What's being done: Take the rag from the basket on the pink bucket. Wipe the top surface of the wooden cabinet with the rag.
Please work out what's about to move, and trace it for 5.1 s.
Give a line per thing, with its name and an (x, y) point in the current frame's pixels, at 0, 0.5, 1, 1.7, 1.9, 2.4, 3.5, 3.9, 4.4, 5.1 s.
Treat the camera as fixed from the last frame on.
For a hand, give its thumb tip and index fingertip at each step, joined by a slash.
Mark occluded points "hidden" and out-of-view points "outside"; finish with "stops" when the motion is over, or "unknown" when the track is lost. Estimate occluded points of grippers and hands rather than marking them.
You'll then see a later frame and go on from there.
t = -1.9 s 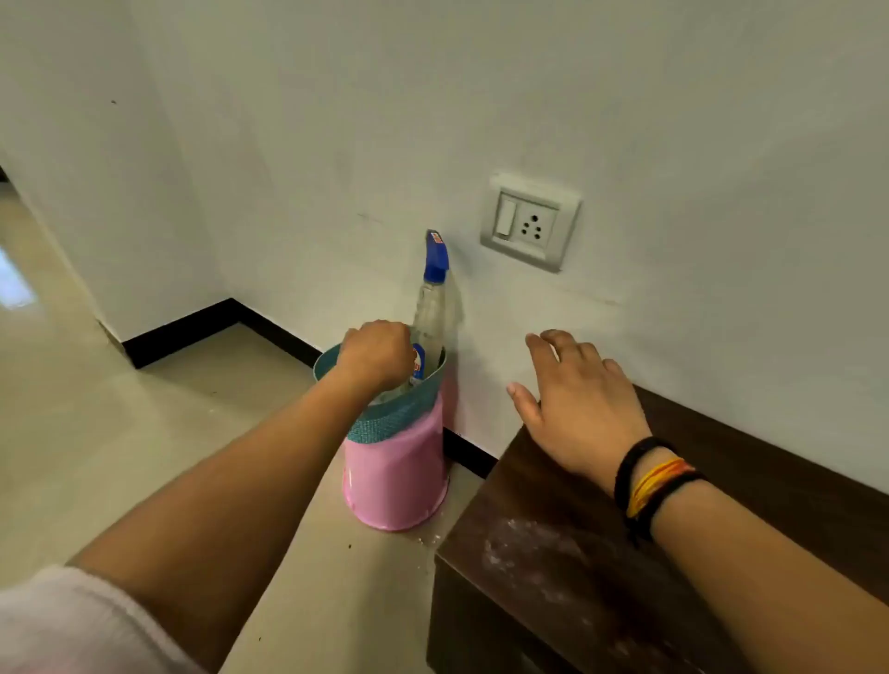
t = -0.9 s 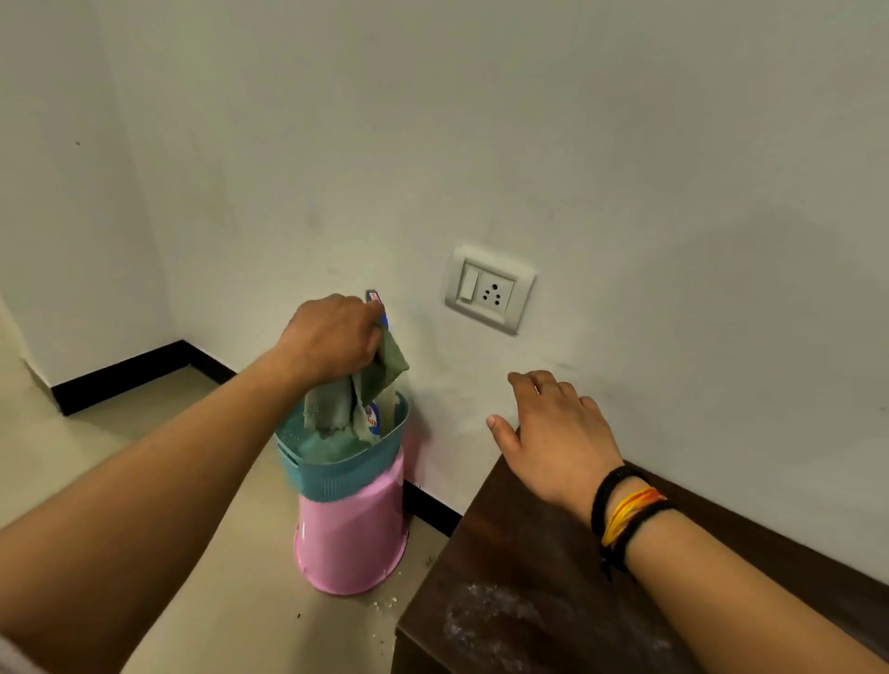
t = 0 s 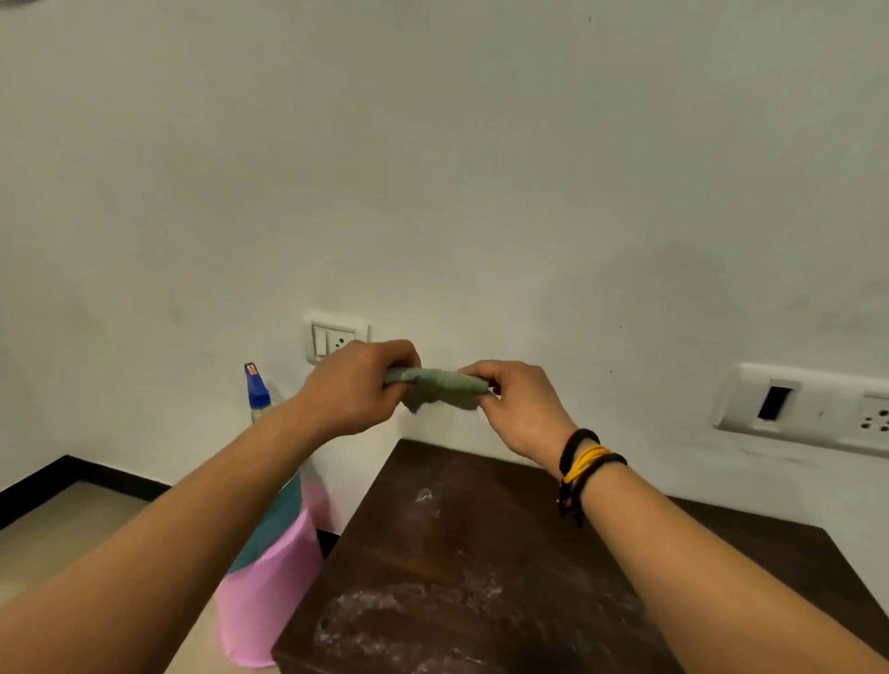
green cleaning rag: (442, 386) (417, 499) (420, 513) (435, 507) (409, 480) (433, 566) (373, 593) (434, 642) (488, 587) (496, 550)
left hand: (409, 383)/(414, 376) (447, 513)/(450, 483) (462, 521)/(450, 478) (475, 515)/(472, 476) (441, 481)/(435, 450) (474, 575)/(480, 527) (421, 600)/(419, 543) (488, 647)/(478, 578) (542, 594)/(532, 537) (535, 548)/(529, 506)
right hand: (479, 393)/(456, 382) (487, 501)/(488, 457) (490, 524)/(499, 476) (507, 507)/(501, 469) (508, 507)/(502, 470) (505, 512)/(504, 478) (515, 536)/(512, 499) (561, 563)/(554, 520) (576, 566)/(561, 521) (594, 562)/(576, 518)

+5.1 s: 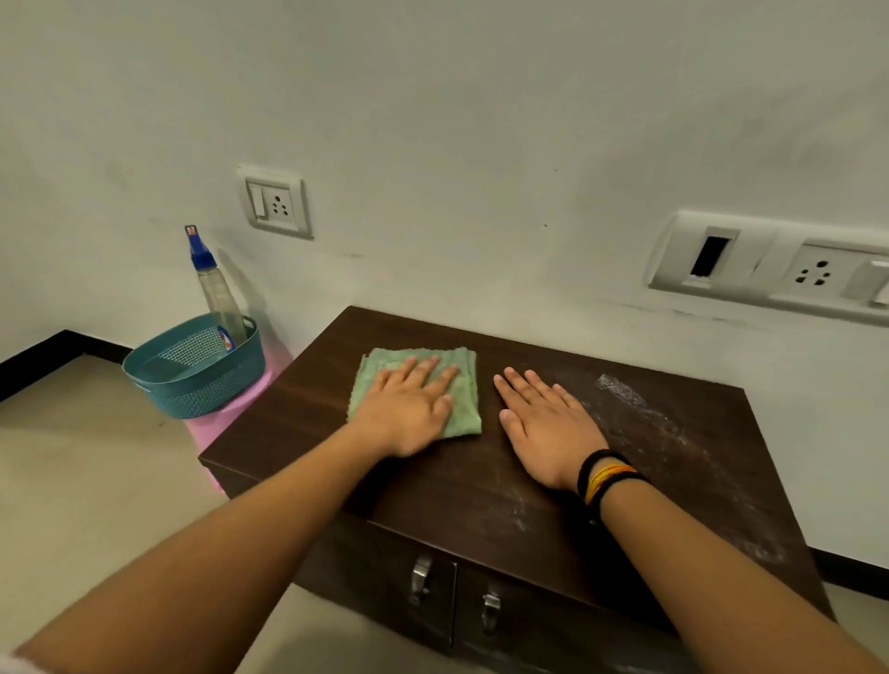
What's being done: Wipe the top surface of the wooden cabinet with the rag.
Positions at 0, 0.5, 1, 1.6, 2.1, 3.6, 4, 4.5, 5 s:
green cleaning rag: (417, 393) (440, 458) (521, 415) (508, 402) (565, 396) (614, 400) (613, 398) (681, 422) (703, 441)
left hand: (451, 391)/(456, 359) (483, 465)/(483, 415) (560, 427)/(563, 388) (542, 404)/(534, 368) (604, 402)/(605, 372) (655, 403)/(649, 370) (657, 406)/(645, 371) (738, 440)/(729, 399) (768, 460)/(756, 413)
right hand: (505, 404)/(500, 370) (544, 414)/(534, 379) (587, 413)/(582, 374) (594, 421)/(597, 371) (629, 399)/(631, 357) (712, 427)/(698, 393) (721, 428)/(715, 396) (749, 444)/(750, 415) (830, 431)/(761, 447)

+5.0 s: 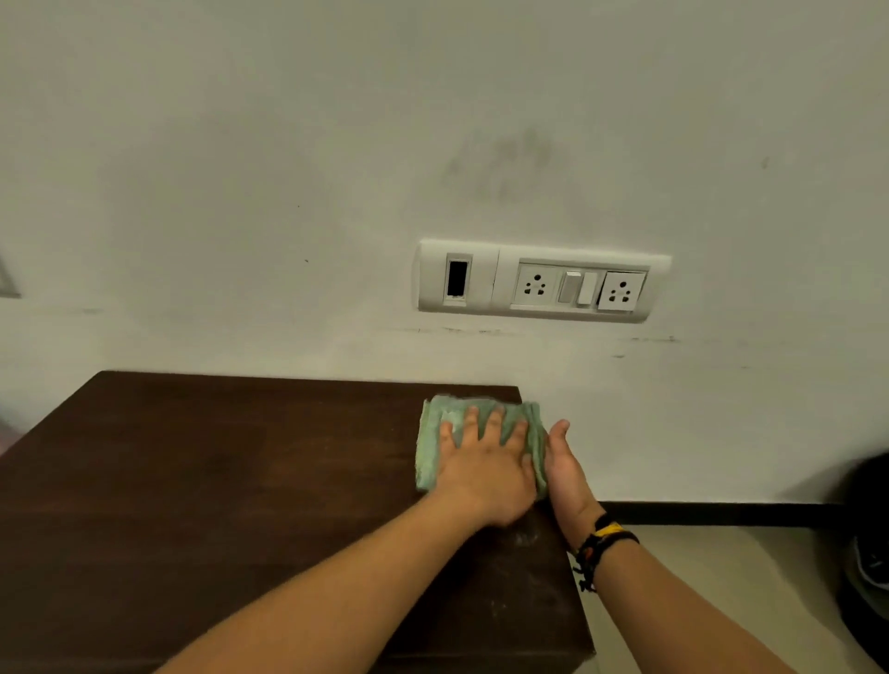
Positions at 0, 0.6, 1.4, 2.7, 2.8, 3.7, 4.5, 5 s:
green cleaning rag: (481, 445) (495, 516) (448, 583) outside outside (311, 601) (471, 593) (160, 614)
left hand: (525, 451)/(518, 410) (553, 525)/(539, 464) (511, 597)/(508, 521) outside/(2, 490) (22, 544)/(15, 496) (389, 618)/(385, 530) (542, 665)/(546, 570) (198, 660)/(230, 561)
right hand: (558, 416)/(533, 437) (582, 428)/(536, 429) (546, 455)/(529, 445) (375, 559)/(428, 491) (381, 559)/(433, 490) (407, 556)/(421, 493) (531, 543)/(521, 498) (233, 617)/(281, 518)

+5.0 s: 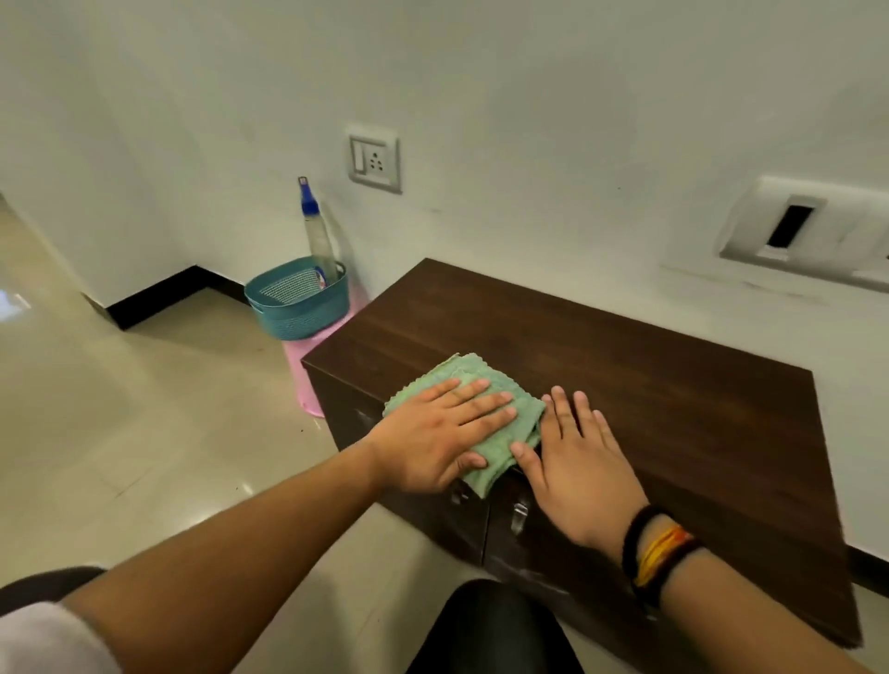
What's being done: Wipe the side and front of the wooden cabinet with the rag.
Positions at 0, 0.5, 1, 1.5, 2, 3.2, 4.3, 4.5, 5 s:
green cleaning rag: (465, 417) (346, 379) (316, 380) (323, 407) (350, 443) (359, 456) (385, 474) (395, 493) (444, 522)
left hand: (485, 454)/(508, 406) (369, 407)/(356, 360) (333, 386)/(297, 379) (335, 402)/(308, 396) (351, 435)/(330, 427) (365, 452)/(342, 441) (406, 473)/(374, 457) (396, 493)/(379, 489) (449, 514)/(428, 511)
right hand: (516, 437)/(546, 392) (376, 396)/(391, 345) (346, 384)/(347, 343) (349, 388)/(340, 354) (353, 391)/(342, 356) (361, 405)/(336, 360) (378, 425)/(329, 363) stops

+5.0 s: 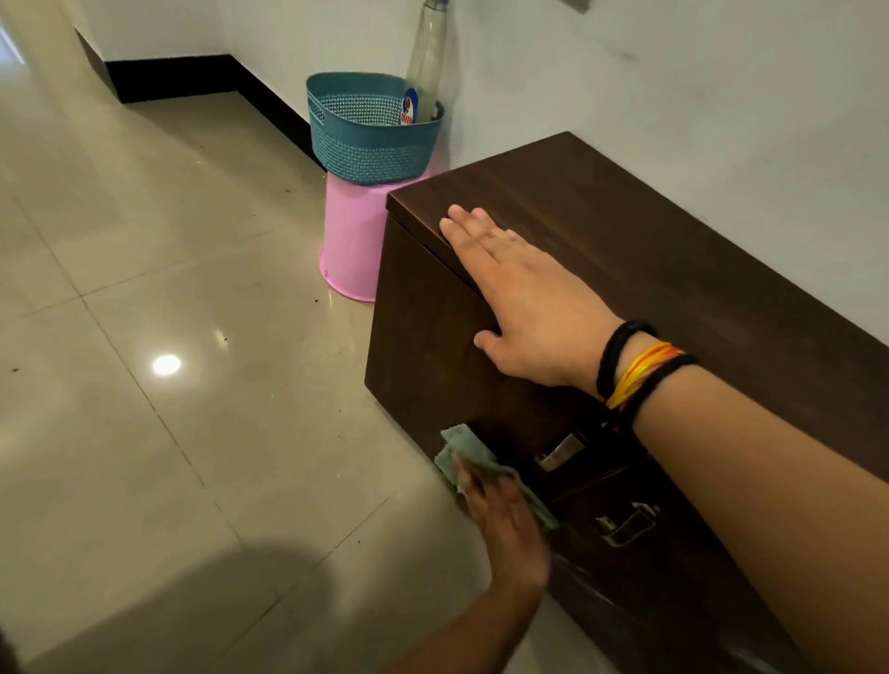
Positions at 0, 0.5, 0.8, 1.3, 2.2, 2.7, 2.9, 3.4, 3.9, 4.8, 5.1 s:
green cleaning rag: (486, 472) (471, 445) (401, 363) (416, 381) (470, 442) (522, 514) (555, 548) (679, 599) (650, 627) (764, 634) outside
left hand: (503, 468)/(463, 451) (488, 442)/(450, 419) (405, 355)/(378, 343) (419, 375)/(397, 369) (500, 457)/(462, 423) (567, 557)/(546, 524) (570, 591)/(593, 558) (689, 637)/(752, 633) (644, 639)/(690, 640) outside/(842, 668) (684, 669)/(725, 663)
right hand: (478, 332)/(443, 213) (483, 325)/(449, 215) (488, 327)/(454, 227) (485, 322)/(453, 223) (567, 378)/(538, 299) (652, 447)/(633, 364) (690, 480)/(671, 392) (752, 542)/(728, 446) outside/(860, 539) outside/(881, 550) outside/(882, 548)

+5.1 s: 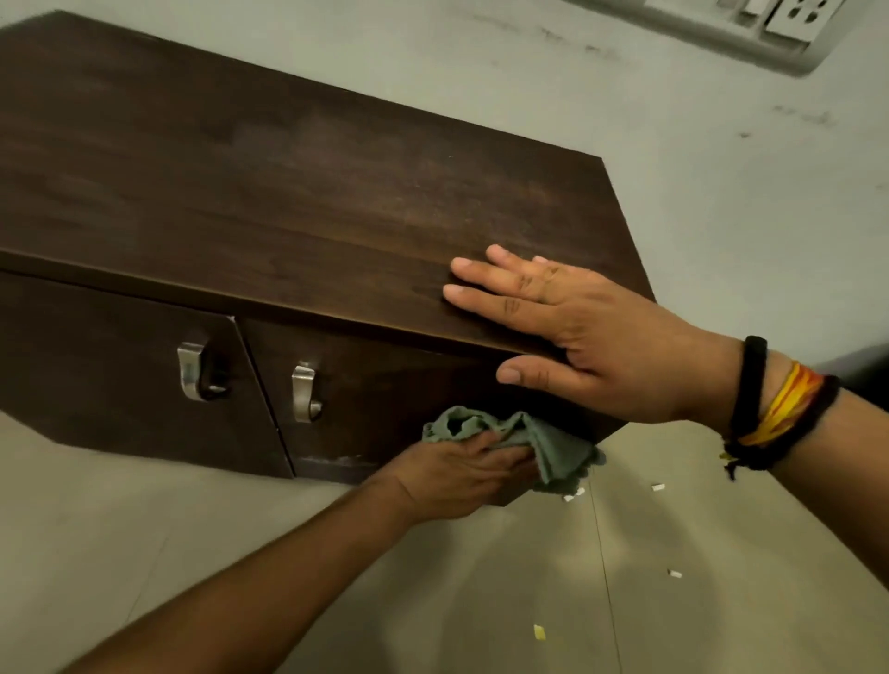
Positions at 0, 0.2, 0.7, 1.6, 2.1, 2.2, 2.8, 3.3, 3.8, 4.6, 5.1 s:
green cleaning rag: (517, 447) (480, 450) (427, 484) (346, 478) (354, 466) (388, 447) (408, 429) (158, 420) (12, 315) (130, 363) (158, 383)
left hand: (470, 467)/(493, 440) (468, 488)/(501, 457) (397, 517)/(432, 526) (390, 500)/(358, 468) (385, 470)/(348, 462) (399, 462)/(359, 451) (449, 432)/(391, 406) (144, 412)/(115, 426) (57, 308)/outside (87, 335)/(17, 329) (170, 374)/(172, 365)
right hand: (495, 358)/(452, 280) (488, 363)/(447, 278) (489, 361)/(446, 279) (441, 373)/(389, 280) (448, 365)/(396, 266) (445, 365)/(393, 264) (401, 356)/(364, 252) (358, 351)/(354, 244) (225, 363)/(212, 235) (185, 351)/(181, 340) (187, 348)/(182, 346)

